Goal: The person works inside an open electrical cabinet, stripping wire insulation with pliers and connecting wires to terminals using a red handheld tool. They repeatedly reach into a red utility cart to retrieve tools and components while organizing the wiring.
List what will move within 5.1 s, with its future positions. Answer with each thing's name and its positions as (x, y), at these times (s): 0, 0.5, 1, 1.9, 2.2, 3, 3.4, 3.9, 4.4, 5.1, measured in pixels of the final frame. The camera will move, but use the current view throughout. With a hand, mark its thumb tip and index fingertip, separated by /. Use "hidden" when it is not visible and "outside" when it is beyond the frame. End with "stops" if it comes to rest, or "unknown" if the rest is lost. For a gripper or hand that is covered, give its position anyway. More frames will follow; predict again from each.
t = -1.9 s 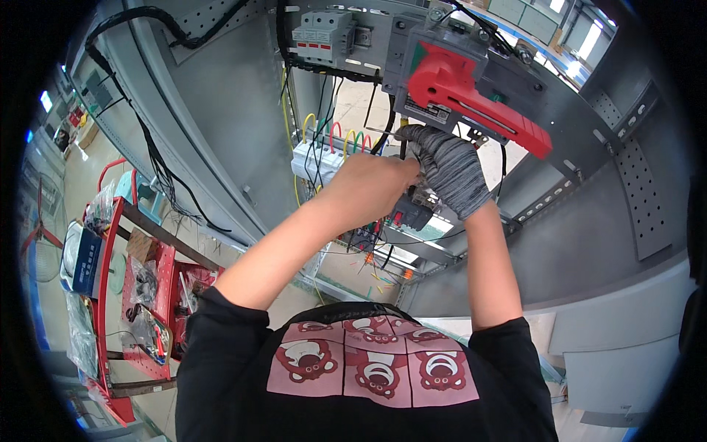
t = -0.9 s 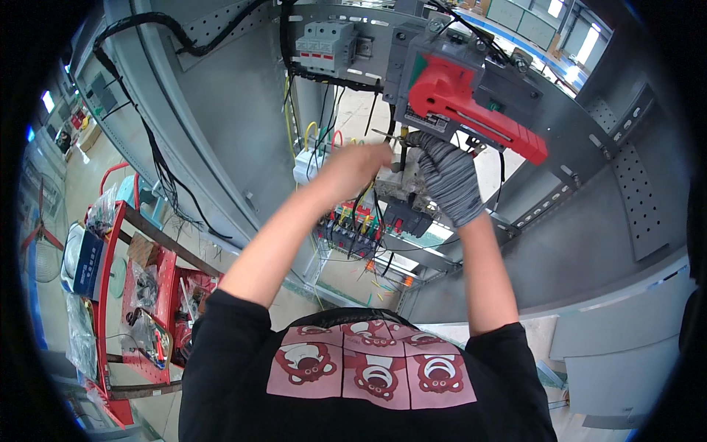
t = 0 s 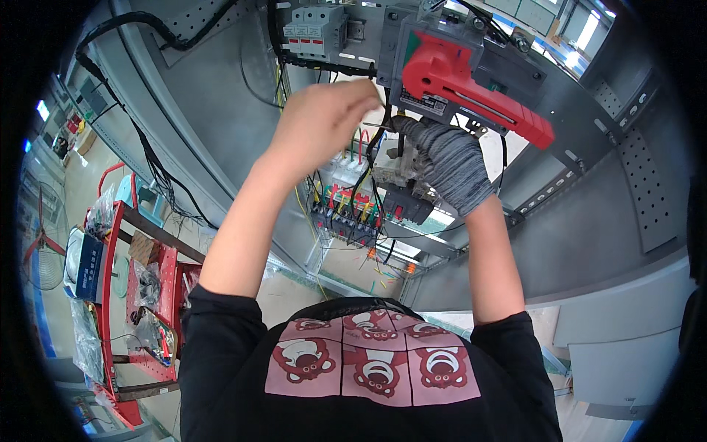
green-handled screwdriver: (387, 127) (387, 123) (406, 135) (420, 146) (432, 149) (430, 150) (434, 150) (441, 151) (452, 160) (446, 161)
thin black wire with white sleeve: (387, 116) (382, 114) (396, 132) (412, 144) (424, 147) (421, 146) (426, 149) (428, 148) (415, 146) (408, 143)
left hand: (365, 120)/(372, 116) (373, 104)/(371, 105) (383, 131)/(385, 125) (408, 147)/(408, 138) (407, 143)/(407, 136) (404, 144)/(411, 134) (413, 146)/(416, 139) (411, 145)/(413, 139) (409, 151)/(409, 141) (400, 149)/(405, 139)
right hand: (423, 149)/(396, 124) (425, 150)/(398, 119) (418, 147)/(417, 134) (427, 153)/(423, 134) (452, 161)/(441, 144) (445, 162)/(439, 147) (446, 165)/(442, 149) (455, 160)/(450, 144) (460, 169)/(457, 152) (451, 157)/(450, 161)

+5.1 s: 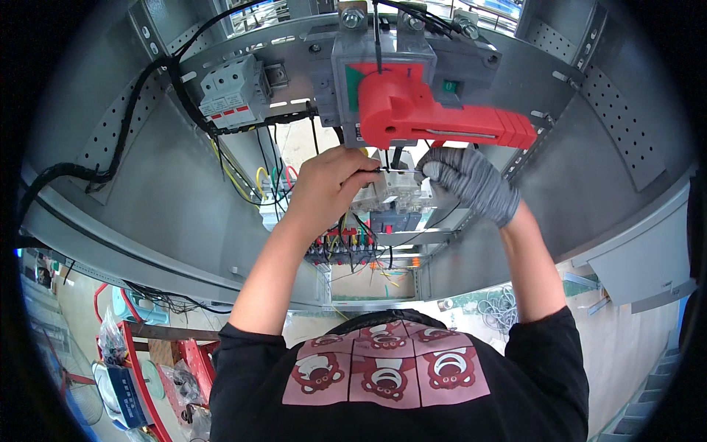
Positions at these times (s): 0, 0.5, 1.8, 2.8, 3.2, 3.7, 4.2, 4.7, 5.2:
green-handled screwdriver: (420, 171) (426, 174) (478, 177) (470, 156) (416, 146) (417, 156) (422, 145) (420, 171) (411, 154)
thin black wire with white sleeve: (376, 169) (374, 165) (352, 174) hidden hidden hidden hidden hidden hidden
thin black wire with white sleeve: (449, 213) (449, 213) (449, 213) (440, 161) (433, 171) (433, 168) (445, 165) (433, 181) (455, 191)
left hand: (370, 178)/(371, 167) (370, 171)/(370, 162) (363, 174)/(364, 152) (391, 183)/(389, 173) (394, 185)/(394, 176) (394, 166)/(389, 160) (430, 184)/(425, 184) (396, 170)/(387, 166) (436, 199)/(425, 200)
right hand: (424, 167)/(423, 168) (430, 181)/(425, 169) (486, 184)/(483, 172) (477, 174)/(469, 161) (422, 156)/(416, 143) (431, 160)/(416, 149) (436, 158)/(423, 145) (434, 171)/(425, 158) (432, 160)/(420, 147)

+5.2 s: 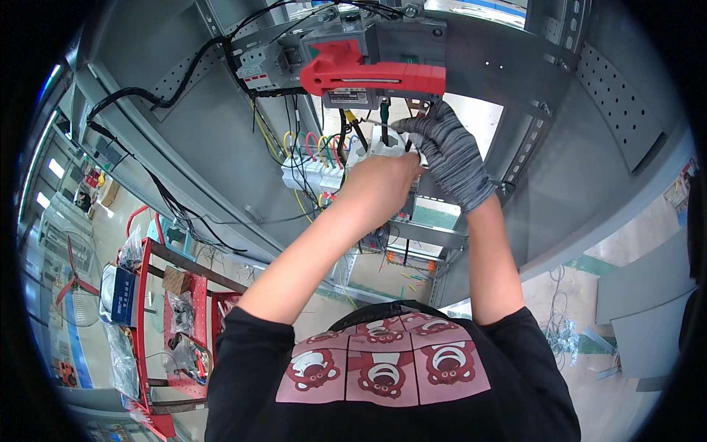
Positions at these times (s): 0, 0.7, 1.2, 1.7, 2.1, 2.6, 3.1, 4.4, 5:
green-handled screwdriver: (395, 128) (396, 130) (396, 131) (383, 133) (398, 130) (386, 137) (388, 139) (430, 137) (424, 144)
thin black wire with white sleeve: (418, 157) (418, 161) (406, 144) (411, 156) (394, 132) (382, 138) (381, 138) (405, 137) (414, 148)
left hand: (413, 172)/(405, 172) (412, 167)/(414, 174) (394, 162)/(390, 158) (404, 172)/(401, 174) (374, 142)/(375, 141) (358, 133)/(361, 132) (366, 124)/(368, 132) (381, 136)/(386, 133) (404, 151)/(407, 149)
right hand: (416, 137)/(406, 123) (426, 117)/(417, 103) (421, 144)/(403, 129) (417, 148)/(394, 129) (411, 141)/(400, 122) (409, 144)/(392, 128) (421, 146)/(393, 127) (435, 144)/(434, 132) (434, 135)/(432, 133)

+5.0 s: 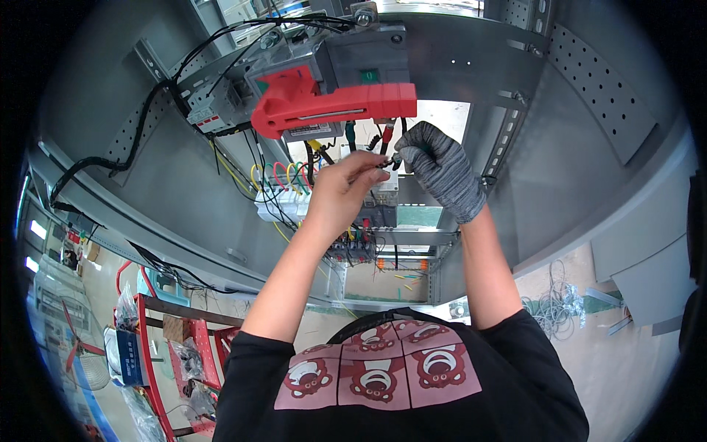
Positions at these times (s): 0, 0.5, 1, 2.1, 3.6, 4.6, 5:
green-handled screwdriver: (400, 157) (415, 145) (427, 150) (430, 133) (428, 121) (484, 185) (285, 273)
thin black wire with white sleeve: (390, 162) hidden hidden hidden (415, 138) hidden hidden
left hand: (380, 168)/(383, 165) (403, 156)/(390, 159) (425, 159)/(411, 159) (422, 145)/(411, 154) (405, 139)/(412, 159) (369, 211)/(366, 188) (280, 300)/(280, 292)
right hand: (408, 146)/(406, 144) (436, 119)/(430, 127) (476, 103)/(456, 95) (499, 82)/(473, 93) (484, 62)/(454, 68) (475, 188)/(466, 146) (292, 277)/(289, 259)

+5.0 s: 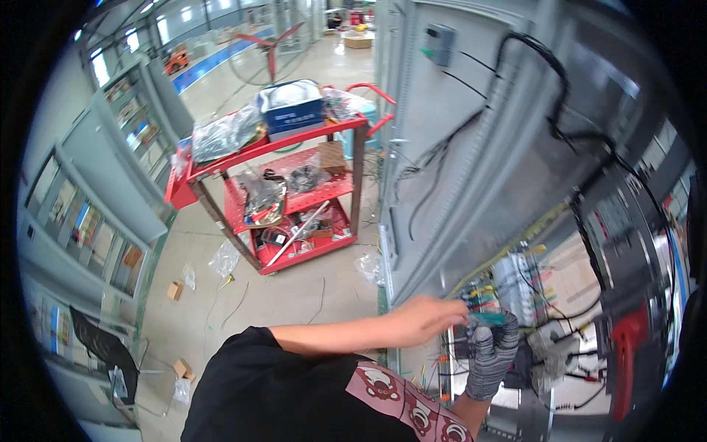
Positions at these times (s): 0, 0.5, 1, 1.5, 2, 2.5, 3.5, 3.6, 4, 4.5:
green-handled screwdriver: (482, 318) (266, 147) hidden hidden hidden hidden hidden hidden hidden hidden
yellow-handled pliers: hidden (335, 120) (335, 120) (346, 112) (356, 105) (342, 154) (492, 426) (498, 421) (531, 410) (539, 430)
left hand: (455, 319)/(460, 315) (252, 155)/(257, 150) (265, 100)/(267, 97) (276, 177)/(279, 172) (292, 188)/(296, 183) (333, 156)/(340, 151) (559, 372)/(575, 362) (561, 374)/(574, 365) (552, 347)/(563, 346) (522, 374)/(524, 373)
right hand: (481, 328)/(491, 316) (341, 242)/(343, 237) (324, 179)/(329, 179) (342, 128)/(345, 121) (352, 106)/(357, 102) (340, 164)/(352, 156) (491, 411)/(487, 403) (498, 405)/(494, 398) (530, 390)/(538, 383) (537, 410)/(535, 402)

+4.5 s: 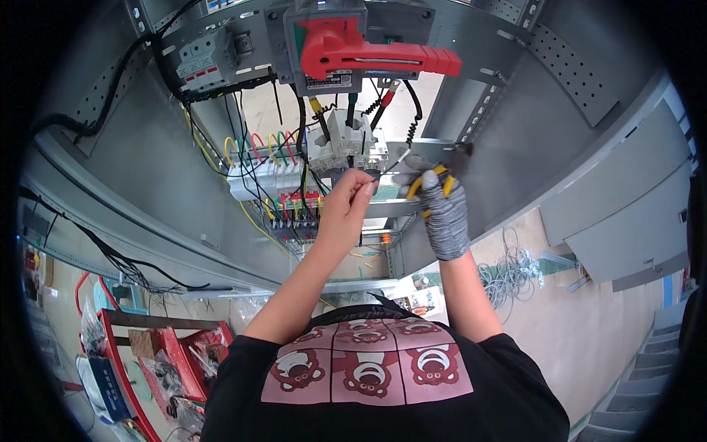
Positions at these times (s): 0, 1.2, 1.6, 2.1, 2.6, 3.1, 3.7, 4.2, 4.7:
yellow-handled pliers: (447, 171) (386, 194) (387, 198) (378, 214) (328, 186) (357, 156) (335, 185) (337, 188) (340, 213)
thin black wire with white sleeve: (289, 138) (289, 138) (289, 138) (282, 145) (322, 148) (332, 134) (333, 137) (333, 142) (323, 168)
left hand: (370, 187)/(369, 184) (367, 183)/(367, 182) (370, 185)/(368, 184) (265, 170)/(266, 161) (299, 207)/(294, 190) (298, 194)/(298, 188) (303, 185)/(302, 174) (299, 187)/(299, 180) (301, 223)/(298, 218)
right hand: (420, 173)/(410, 171) (380, 202)/(389, 194) (373, 206)/(375, 195) (363, 222)/(366, 217) (306, 200)/(315, 192) (336, 163)/(332, 164) (329, 192)/(330, 176) (324, 194)/(322, 177) (325, 220)/(315, 205)

